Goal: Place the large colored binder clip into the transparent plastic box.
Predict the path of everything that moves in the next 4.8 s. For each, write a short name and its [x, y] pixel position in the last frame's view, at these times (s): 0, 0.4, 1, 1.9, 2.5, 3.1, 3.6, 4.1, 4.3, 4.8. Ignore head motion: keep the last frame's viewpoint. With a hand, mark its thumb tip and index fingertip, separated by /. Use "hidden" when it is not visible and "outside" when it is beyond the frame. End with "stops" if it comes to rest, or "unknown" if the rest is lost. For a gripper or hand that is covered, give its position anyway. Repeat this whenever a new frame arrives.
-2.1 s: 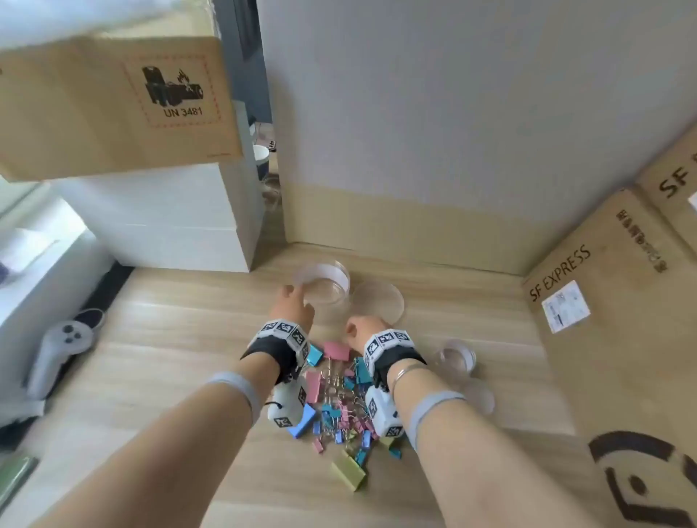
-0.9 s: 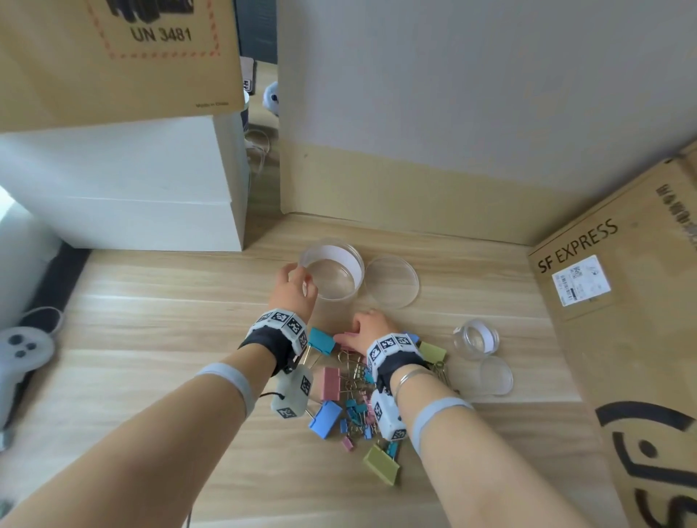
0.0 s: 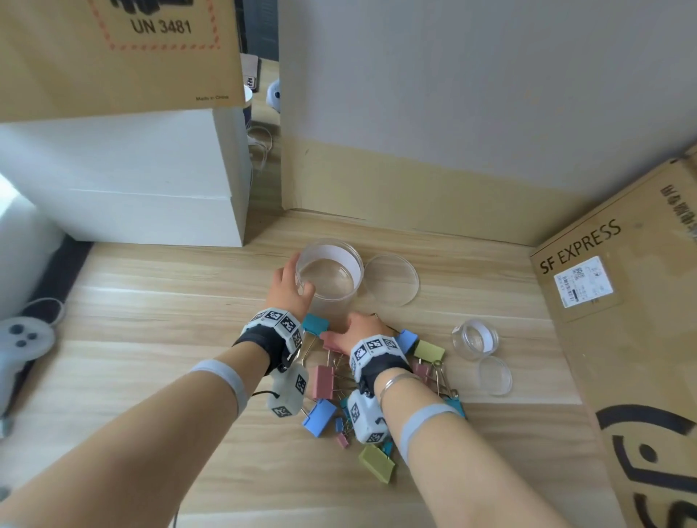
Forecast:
large clear plastic box: [329, 272] [329, 271] [320, 271] [333, 278] [328, 283] [343, 281] stops
large pink binder clip: [330, 342] [361, 305] [315, 273] [315, 281] [315, 281] [315, 281] [315, 281] hidden hidden hidden
large blue binder clip: [406, 341] hidden hidden [392, 337] [370, 313] [349, 289] stops
large teal binder clip: [316, 324] [316, 324] [316, 324] [316, 324] [316, 324] [318, 329] [289, 291] [344, 263] [350, 259] [341, 270]
large teal binder clip: [383, 359] [383, 359] [383, 359] [383, 359] [383, 359] [379, 364] [388, 338] [398, 341] [403, 335] [410, 313]
left hand: [308, 282]/[296, 252] [307, 283]/[296, 251] [306, 278]/[291, 256] [305, 278]/[296, 268] [306, 279]/[298, 273] [324, 339]/[301, 316] [304, 291]/[288, 281] [351, 266]/[333, 257] [359, 263]/[340, 256] [336, 262]/[332, 262]
right hand: [323, 336]/[348, 330] [353, 309]/[357, 297] [305, 277]/[315, 265] [389, 323]/[391, 325] [332, 292]/[321, 289] [362, 365]/[374, 347] [371, 336]/[364, 337] [370, 336]/[370, 335] [379, 320]/[377, 319] [389, 291]/[386, 293]

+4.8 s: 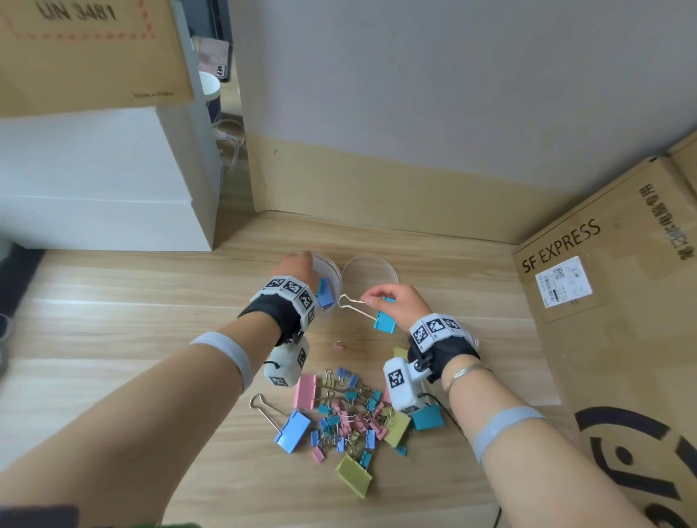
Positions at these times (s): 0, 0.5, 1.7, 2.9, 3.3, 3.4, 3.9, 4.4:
large clear plastic box: [322, 283] [304, 290] [309, 293] [311, 297] [314, 299] [315, 298] [313, 299] [311, 302]
large teal binder clip: [315, 278] [304, 293] stops
large teal binder clip: [386, 321] [318, 294] [307, 320] stops
large yellow binder clip: [400, 353] hidden hidden [327, 298] [326, 305] stops
large pink binder clip: [381, 396] [381, 396] [381, 396] [381, 396] [381, 396] [381, 396] [368, 383] [300, 298]
left hand: [309, 268]/[305, 267] [274, 273]/[276, 258] [277, 280]/[276, 269] [279, 276]/[280, 267] [279, 281]/[280, 270] [281, 284]/[279, 272] [278, 282]/[279, 272] [276, 276]/[277, 275]
right hand: [364, 298]/[361, 300] [311, 274]/[307, 261] [393, 355]/[401, 349] [328, 286]/[333, 277] [363, 295]/[360, 301] [364, 349]/[369, 347] [369, 387]/[374, 369] [308, 280]/[298, 278]

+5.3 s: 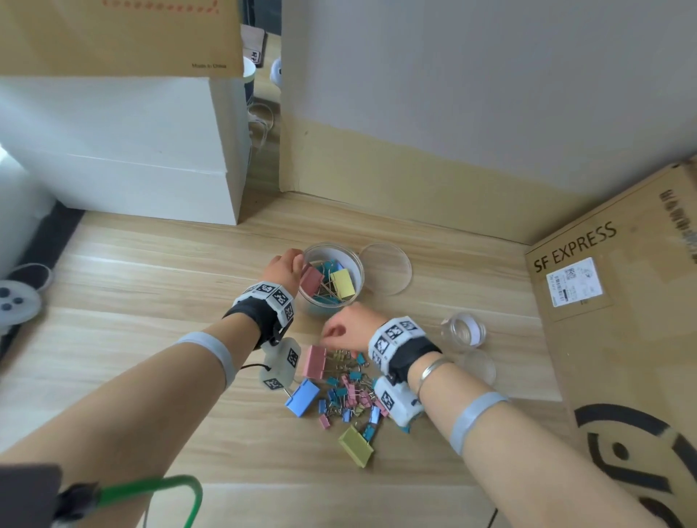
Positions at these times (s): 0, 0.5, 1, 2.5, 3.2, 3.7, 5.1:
large pink binder clip: [315, 363] [315, 358] [343, 264] [338, 270] stops
large teal binder clip: [427, 390] [427, 390] [427, 390] [420, 387] [338, 289] [324, 300] [324, 300]
large yellow binder clip: [400, 404] [400, 404] [400, 404] [400, 404] [400, 404] [400, 404] [402, 363]
left hand: [298, 255]/[298, 254] [298, 257]/[297, 256] [304, 258]/[301, 246] [308, 267]/[302, 250] stops
right hand: [323, 340]/[323, 341] [320, 350]/[313, 346] [353, 263]/[353, 258] [420, 365]/[420, 343] [336, 252]/[332, 248] [346, 254]/[340, 254] [407, 376]/[399, 351]

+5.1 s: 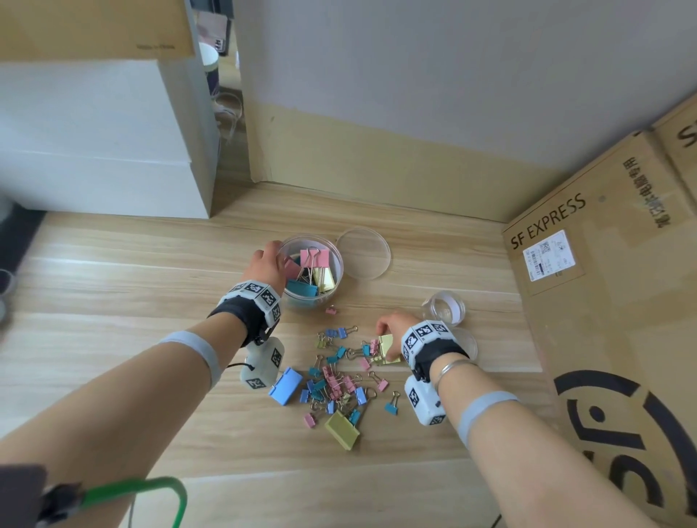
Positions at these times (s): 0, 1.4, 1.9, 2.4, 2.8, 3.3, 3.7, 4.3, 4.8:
large yellow binder clip: [384, 345] [325, 273] stops
large blue binder clip: [286, 385] [286, 385] [286, 385] [287, 395] [311, 342] [307, 266] [315, 263] [318, 262] [317, 245]
large yellow binder clip: [342, 430] [342, 430] [342, 430] [342, 430] [342, 430] [342, 430] [341, 430] [345, 436] [341, 344]
left hand: [282, 254]/[279, 246] [281, 250]/[278, 246] [269, 265]/[265, 276] [307, 385]/[296, 361] [325, 325]/[318, 330] [309, 242]/[300, 242] [320, 241]/[311, 240] [323, 236]/[312, 239] [308, 222]/[307, 224]
right hand: [390, 359]/[381, 334] [331, 246]/[328, 263] [333, 260]/[338, 275] [338, 335]/[345, 348] [344, 342]/[351, 353] [335, 419]/[331, 402] [353, 445]/[332, 415] [339, 432]/[333, 422] [350, 342]/[350, 339]

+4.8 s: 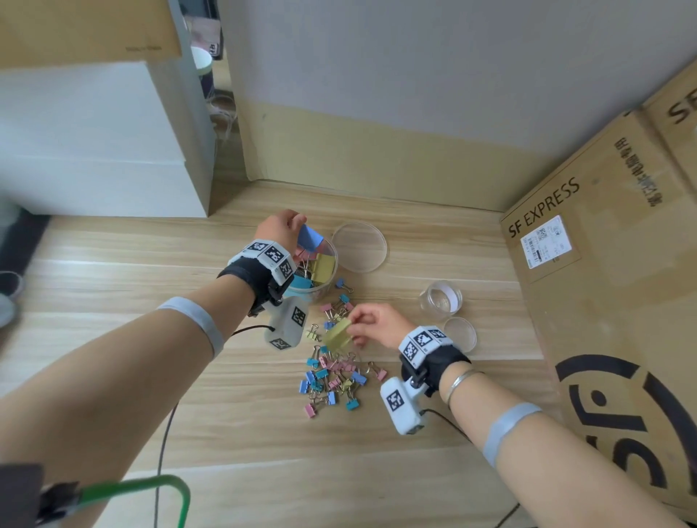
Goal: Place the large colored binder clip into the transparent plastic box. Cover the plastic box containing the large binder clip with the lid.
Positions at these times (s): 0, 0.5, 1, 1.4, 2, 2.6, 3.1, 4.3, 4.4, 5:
large clear plastic box: [311, 269] [311, 269] [311, 269] [311, 269] [306, 268] [306, 266] [307, 265] [295, 265] stops
large clear round lid: [359, 246] [359, 246] [359, 246] [359, 246] [359, 246] [357, 245] [358, 247] [295, 259] stops
large blue binder clip: [310, 238] [308, 219] [302, 244] [290, 248] stops
large yellow binder clip: [338, 334] [349, 239] [338, 234] [325, 242] [316, 259] [320, 263] [320, 263] hidden hidden hidden
left hand: [301, 216]/[301, 219] [298, 199]/[303, 204] [290, 231]/[284, 231] [284, 247]/[298, 239] [309, 259]/[298, 239] [289, 237]/[288, 231] [281, 236]/[285, 233] [278, 286]/[273, 242] [288, 293]/[274, 242] [295, 300]/[272, 244]
right hand: [346, 332]/[346, 329] [360, 239]/[362, 238] [348, 231]/[349, 227] [329, 246]/[328, 236] [323, 258]/[337, 268] [352, 251]/[371, 220] [376, 237]/[373, 239] [295, 297]/[271, 234] [297, 295]/[271, 237] [297, 301]/[272, 237]

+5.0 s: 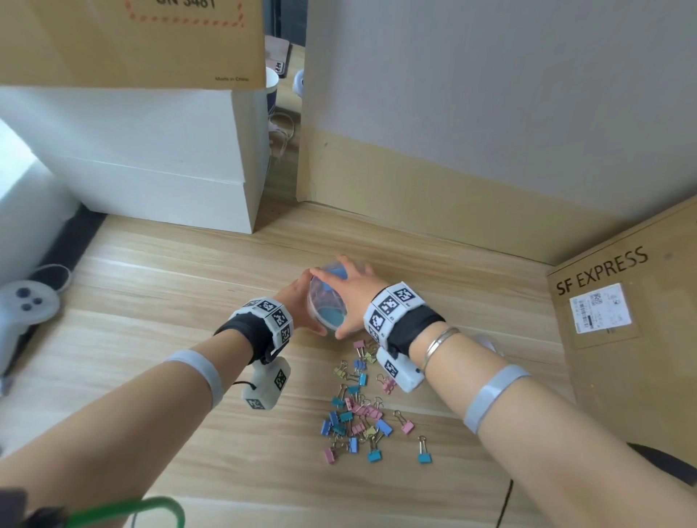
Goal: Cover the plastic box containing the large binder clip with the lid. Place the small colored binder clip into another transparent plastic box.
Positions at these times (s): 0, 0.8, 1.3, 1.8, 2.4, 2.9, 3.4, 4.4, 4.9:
large clear plastic box: [333, 299] [338, 297] [362, 257] [365, 238] stops
large clear round lid: [337, 295] [341, 292] [363, 254] [366, 231] stops
small clear plastic box: [486, 344] [486, 344] hidden hidden [447, 345] [417, 355] stops
large blue binder clip: [335, 273] [343, 273] [363, 237] [367, 216] stops
large yellow binder clip: hidden hidden [372, 265] [374, 241] stops
bunch of small colored binder clips: [358, 414] [358, 414] [358, 414] [358, 414] [358, 414] [358, 420] [369, 422] [369, 401] [375, 407]
left hand: [329, 336]/[313, 272] [327, 334]/[319, 268] [348, 294]/[358, 232] [355, 270]/[365, 219] [393, 353]/[396, 333] [376, 390]/[375, 375] [374, 436]/[381, 378] [374, 399]/[384, 382] [400, 358]/[403, 363]
right hand: [333, 339]/[315, 267] [341, 338]/[329, 261] [366, 259]/[375, 248] [398, 247]/[405, 235] [439, 360]/[442, 333] [420, 351]/[433, 327] [405, 415]/[409, 397] [389, 402]/[389, 390] [394, 402]/[395, 394]

